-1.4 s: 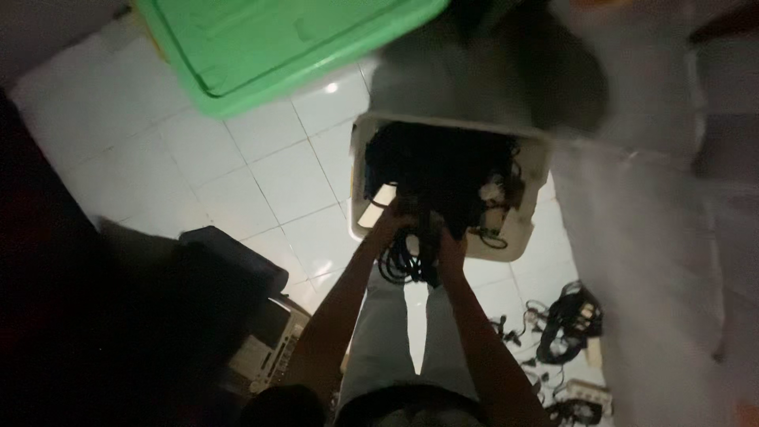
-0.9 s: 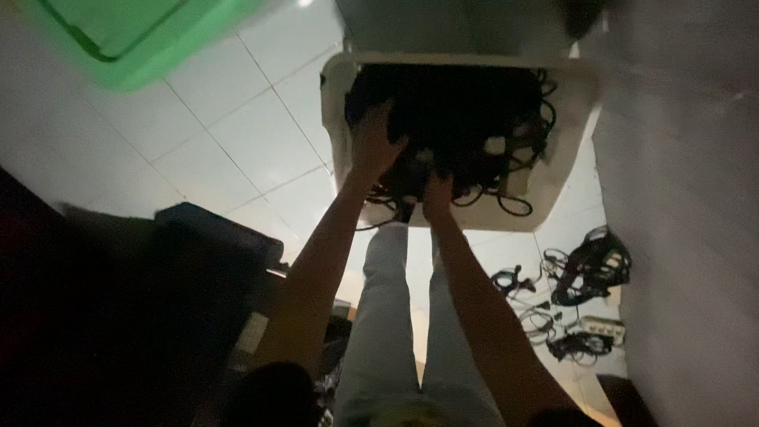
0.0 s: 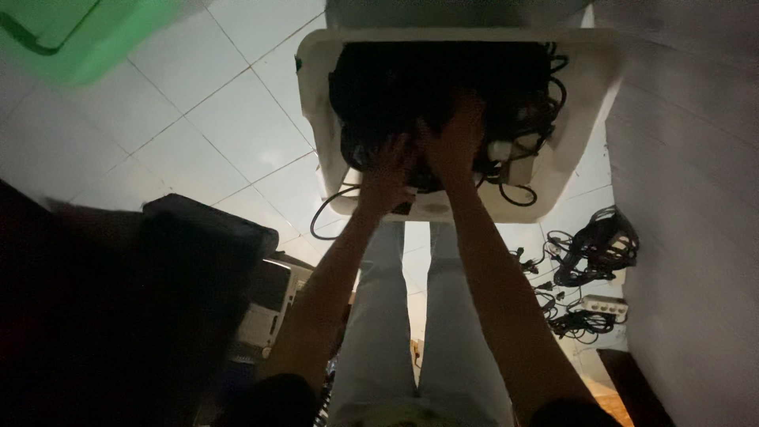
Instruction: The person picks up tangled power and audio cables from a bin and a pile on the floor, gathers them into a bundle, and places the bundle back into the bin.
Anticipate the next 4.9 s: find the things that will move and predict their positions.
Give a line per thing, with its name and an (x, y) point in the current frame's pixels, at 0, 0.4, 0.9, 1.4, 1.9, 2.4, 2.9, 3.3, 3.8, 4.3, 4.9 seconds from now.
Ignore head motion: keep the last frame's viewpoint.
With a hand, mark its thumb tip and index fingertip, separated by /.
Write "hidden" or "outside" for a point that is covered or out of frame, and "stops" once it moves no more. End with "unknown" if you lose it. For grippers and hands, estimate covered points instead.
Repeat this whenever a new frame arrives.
left hand: (409, 191)/(412, 145) (414, 189)/(413, 129) (406, 190)/(378, 158) (378, 197)/(368, 201) (378, 171)/(370, 169) (398, 206)/(375, 180) (398, 201)/(371, 173) (374, 180)/(375, 178) (355, 135)/(345, 106) (352, 139)/(342, 114) (386, 135)/(347, 99)
right hand: (417, 124)/(462, 92) (428, 129)/(476, 109) (425, 165)/(464, 145) (372, 251)/(384, 222) (412, 200)/(423, 179) (433, 206)/(449, 186) (408, 213)/(415, 203) (417, 163)/(434, 138) (366, 177)/(372, 147) (443, 120)/(486, 89) (441, 120)/(480, 90)

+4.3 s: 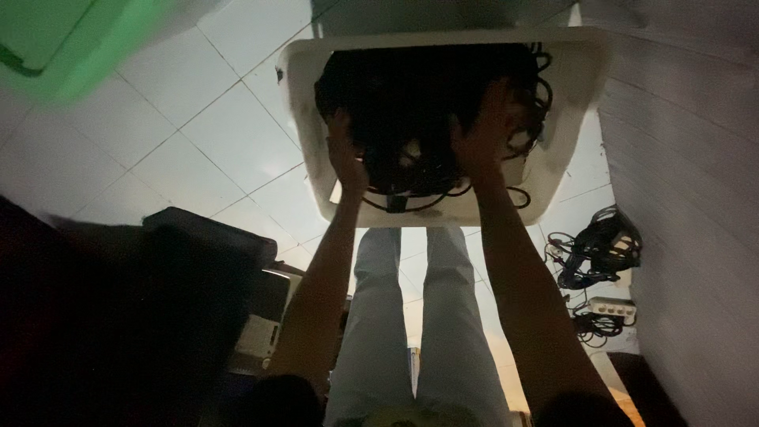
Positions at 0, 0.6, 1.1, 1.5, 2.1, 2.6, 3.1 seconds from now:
bundle of black cables: (412, 145) (410, 148) (411, 144) (414, 142) (398, 138) (394, 143) (394, 143)
left hand: (357, 136)/(347, 111) (392, 131)/(352, 95) (385, 127)/(355, 98) (389, 165)/(351, 142) (386, 201)/(376, 205) (376, 204)/(366, 203) (376, 201)/(373, 201)
right hand: (449, 114)/(493, 80) (447, 114)/(487, 81) (449, 111)/(487, 79) (444, 154)/(481, 129) (400, 202)/(399, 189) (386, 225)/(399, 200) (376, 226)/(389, 195)

